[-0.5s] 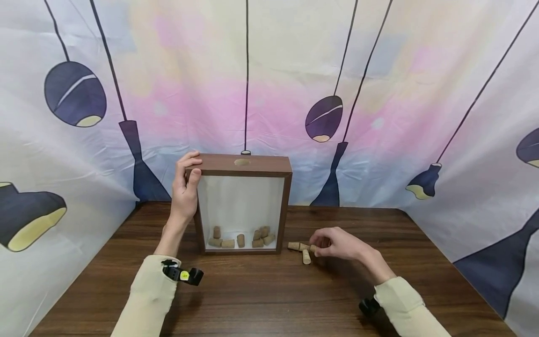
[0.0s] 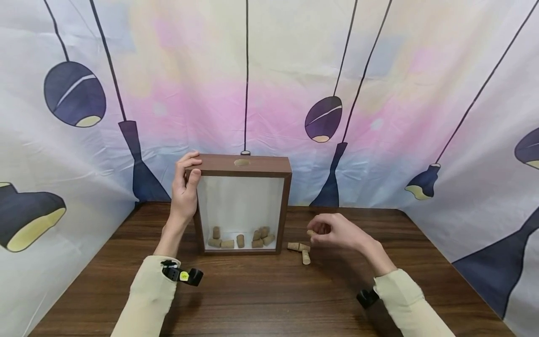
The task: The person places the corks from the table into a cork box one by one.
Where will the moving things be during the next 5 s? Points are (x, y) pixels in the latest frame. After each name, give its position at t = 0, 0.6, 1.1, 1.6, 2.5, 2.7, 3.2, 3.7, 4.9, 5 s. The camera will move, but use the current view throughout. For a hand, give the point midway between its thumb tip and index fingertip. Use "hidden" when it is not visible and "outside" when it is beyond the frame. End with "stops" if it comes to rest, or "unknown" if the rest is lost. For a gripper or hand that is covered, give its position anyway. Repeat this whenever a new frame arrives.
tan cork: (312, 234) (308, 202) (303, 181) (293, 167) (252, 159) (243, 160) (241, 157) (243, 156) (238, 234) (238, 234)
right hand: (302, 236) (300, 205) (295, 184) (285, 171) (244, 161) (234, 162) (232, 157) (235, 156) (267, 163) (273, 166)

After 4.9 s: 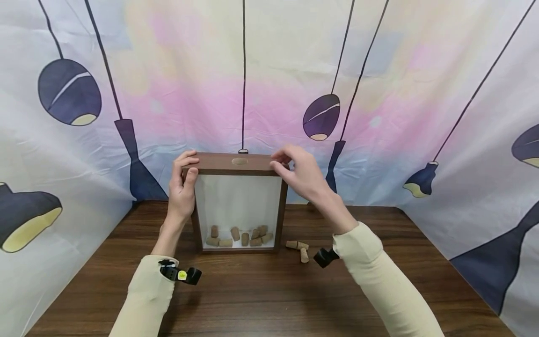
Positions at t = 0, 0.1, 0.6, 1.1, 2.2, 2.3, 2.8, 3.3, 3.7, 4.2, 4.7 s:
tan cork: (304, 256) (304, 256) (304, 256) (304, 256) (304, 256) (304, 256) (305, 255) (304, 256) (305, 256) (306, 235) (309, 200)
right hand: (265, 162) (271, 164) (286, 189) (289, 218) (297, 252) (297, 253) (298, 255) (297, 257) (297, 256) (301, 237) (305, 202)

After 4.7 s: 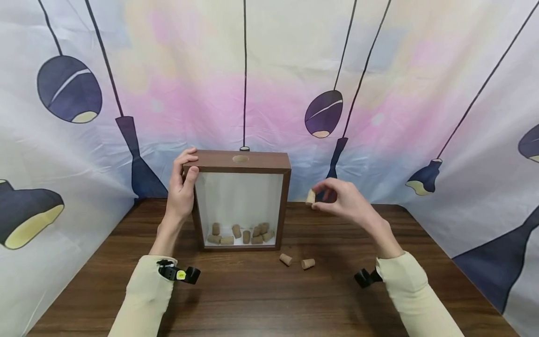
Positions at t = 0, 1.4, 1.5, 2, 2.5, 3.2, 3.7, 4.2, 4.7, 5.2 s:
tan cork: (311, 198) (247, 147) (243, 149) (243, 153) (243, 216) hidden hidden hidden hidden hidden
tan cork: (308, 264) (308, 264) (308, 264) (308, 264) (308, 264) (308, 264) (308, 264) (308, 264) (308, 264) (353, 294)
right hand: (307, 200) (242, 150) (238, 151) (233, 153) (239, 151) (293, 168) (311, 215) (319, 248) (336, 280) (350, 295)

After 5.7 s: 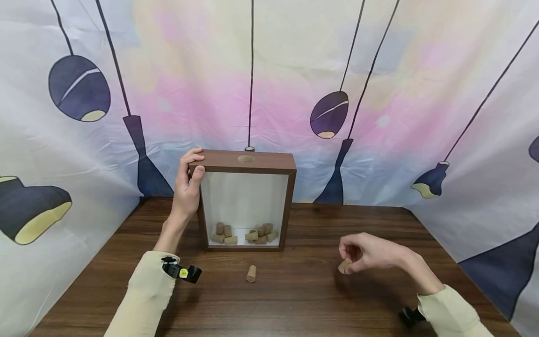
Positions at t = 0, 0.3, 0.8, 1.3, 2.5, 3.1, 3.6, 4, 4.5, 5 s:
tan cork: (345, 266) (338, 250) (329, 229) (324, 204) (277, 149) (251, 153) (249, 152) (246, 153) (245, 207) hidden
right hand: (339, 267) (335, 251) (326, 228) (321, 204) (273, 148) (247, 149) (241, 146) (235, 148) (237, 155) (262, 171)

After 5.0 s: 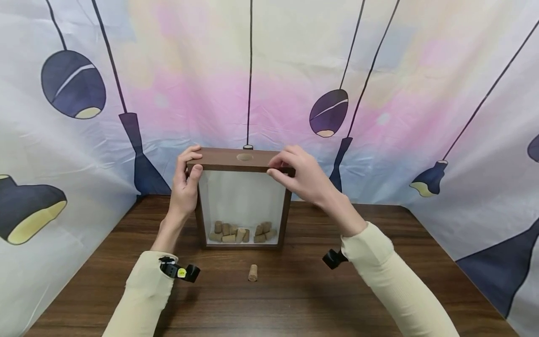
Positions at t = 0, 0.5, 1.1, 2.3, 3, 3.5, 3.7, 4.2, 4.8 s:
tan cork: (253, 272) (253, 272) (253, 272) (255, 256) (258, 217) (259, 179) (257, 166) (250, 150) (250, 150)
right hand: (261, 171) (262, 212) (248, 258) (247, 256) (251, 220) (252, 182) (250, 168) (242, 152) (241, 154)

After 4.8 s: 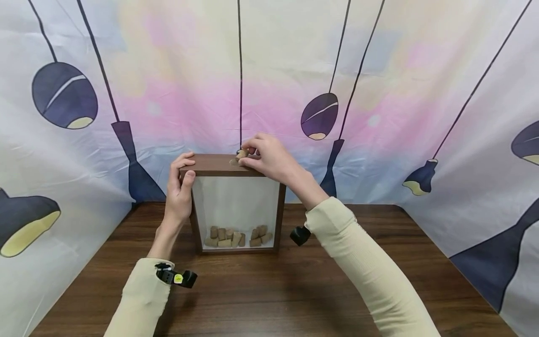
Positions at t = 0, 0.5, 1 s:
tan cork: (242, 154) (240, 181) hidden
right hand: (233, 158) (234, 156) (253, 159)

